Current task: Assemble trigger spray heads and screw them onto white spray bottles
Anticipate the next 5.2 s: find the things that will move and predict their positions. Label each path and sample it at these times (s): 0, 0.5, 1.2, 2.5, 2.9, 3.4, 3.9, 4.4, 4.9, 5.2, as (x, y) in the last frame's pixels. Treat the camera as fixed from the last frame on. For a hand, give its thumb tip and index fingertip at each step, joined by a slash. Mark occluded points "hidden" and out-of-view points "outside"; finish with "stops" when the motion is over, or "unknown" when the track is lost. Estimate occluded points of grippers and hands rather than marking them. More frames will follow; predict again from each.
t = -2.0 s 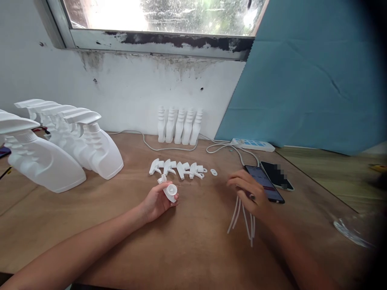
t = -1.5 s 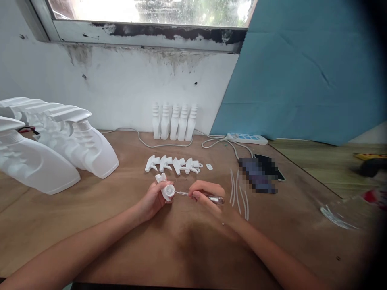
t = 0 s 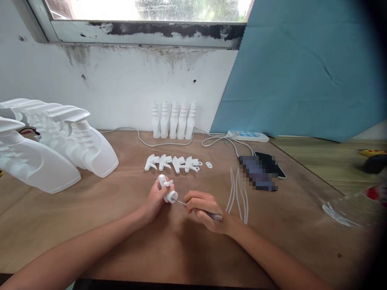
small clear-handled screwdriver: (203, 211) (206, 204) (195, 207) (189, 216) (192, 216) (193, 218) (193, 216) (194, 216) (195, 215) (195, 219)
right hand: (196, 207)/(192, 217) (197, 200)/(197, 213) (189, 204)/(183, 212) (178, 217)/(179, 219) (183, 217)/(176, 220) (184, 221)/(174, 219) (185, 221)/(174, 218) (187, 217)/(175, 215) (188, 212)/(175, 206) (183, 217)/(172, 204)

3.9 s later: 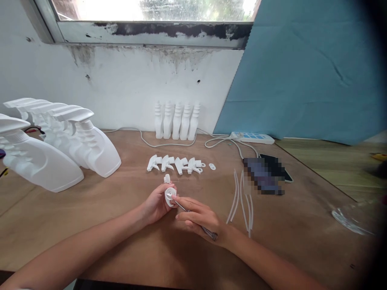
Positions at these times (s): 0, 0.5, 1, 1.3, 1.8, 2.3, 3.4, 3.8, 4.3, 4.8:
small clear-handled screwdriver: (196, 220) (197, 219) (199, 218) (199, 223) (202, 226) (211, 230) (231, 172) (232, 173) (227, 175) (219, 177)
white ring gasket: (171, 195) (169, 195) (173, 197) (174, 200) (176, 200) hidden (217, 168) (220, 170) stops
right hand: (188, 224)/(177, 221) (190, 220)/(178, 218) (191, 215)/(178, 208) (186, 220)/(175, 206) (189, 222)/(179, 211) (199, 229)/(183, 214) (226, 163)/(217, 168) (225, 163)/(217, 166) (216, 169)/(216, 174) (209, 174)/(208, 175)

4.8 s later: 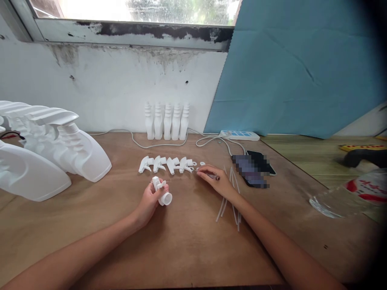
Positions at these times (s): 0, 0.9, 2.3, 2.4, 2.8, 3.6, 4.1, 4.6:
white trigger spray head: (161, 192) (162, 192) (162, 192) (162, 192) (162, 192) (162, 192) (157, 179) (133, 157)
small clear-handled screwdriver: (209, 175) (221, 169) (226, 169) (226, 169) (220, 169) (225, 169) stops
left hand: (168, 185)/(163, 185) (168, 185)/(163, 185) (168, 185)/(163, 185) (168, 185)/(163, 185) (168, 185)/(163, 185) (168, 185)/(163, 185) (160, 185)/(158, 176) (136, 161)/(132, 155)
right hand: (200, 172)/(199, 173) (213, 163)/(212, 170) (218, 161)/(215, 170) (218, 161)/(215, 170) (211, 164)/(209, 168) (215, 161)/(213, 170) stops

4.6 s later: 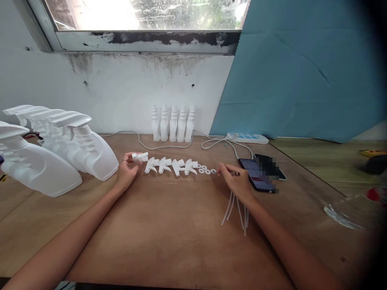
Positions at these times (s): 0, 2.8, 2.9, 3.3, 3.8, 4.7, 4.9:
small clear-handled screwdriver: (232, 172) hidden (214, 206) (215, 207) (214, 196) (218, 219) (249, 193)
white spray bottle: (44, 170) (151, 186) (152, 186) (154, 190) (155, 199) (135, 254) (122, 229)
white trigger spray head: (10, 131) hidden (206, 203) (208, 206) (208, 207) (204, 221) (238, 183)
left hand: (143, 162)/(138, 155) (148, 194)/(154, 196) (148, 195)/(155, 197) (150, 198)/(158, 198) (149, 208)/(158, 197) (138, 237)/(140, 234) (129, 203)/(135, 201)

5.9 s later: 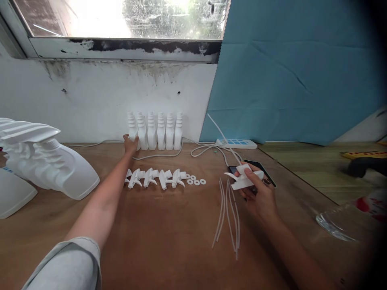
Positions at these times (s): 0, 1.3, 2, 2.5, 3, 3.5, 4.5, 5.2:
small clear-handled screwdriver: (244, 197) (190, 227) (188, 230) (190, 239) (206, 212) (199, 221) (199, 214) (202, 206)
white trigger spray head: (246, 178) (159, 216) (159, 219) (161, 223) (153, 215) stops
translucent dip tube: (223, 137) (210, 198) (231, 220) (216, 209) (224, 194) (216, 197) (198, 203) (205, 220)
left hand: (137, 137)/(131, 135) (167, 226)/(169, 209) (169, 225)/(168, 218) (170, 225)/(170, 220) (162, 210)/(161, 216) stops
right hand: (244, 169)/(241, 165) (190, 209)/(175, 203) (180, 220)/(175, 222) (177, 228)/(176, 225) (191, 202)/(189, 202) (184, 212)/(185, 214) (187, 208)/(192, 214) (205, 203)/(201, 211)

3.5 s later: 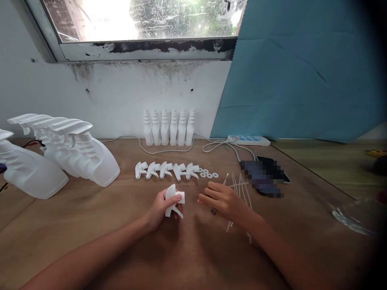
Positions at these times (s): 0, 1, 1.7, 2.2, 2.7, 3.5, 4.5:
small clear-handled screwdriver: (216, 206) (214, 202) (217, 196) (222, 192) (222, 190) (212, 204) (204, 219)
translucent dip tube: (233, 186) (213, 193) (220, 209) (233, 215) (235, 217) hidden hidden
left hand: (182, 194)/(180, 202) (182, 193)/(180, 200) (182, 194)/(181, 200) (182, 193)/(181, 199) (182, 193)/(181, 200) (170, 183)/(173, 193) (178, 193)/(174, 197)
right hand: (202, 198)/(203, 200) (203, 196)/(208, 202) (220, 193)/(216, 200) (227, 191)/(223, 197) (226, 188)/(219, 189) (214, 202)/(203, 199) (200, 222)/(191, 222)

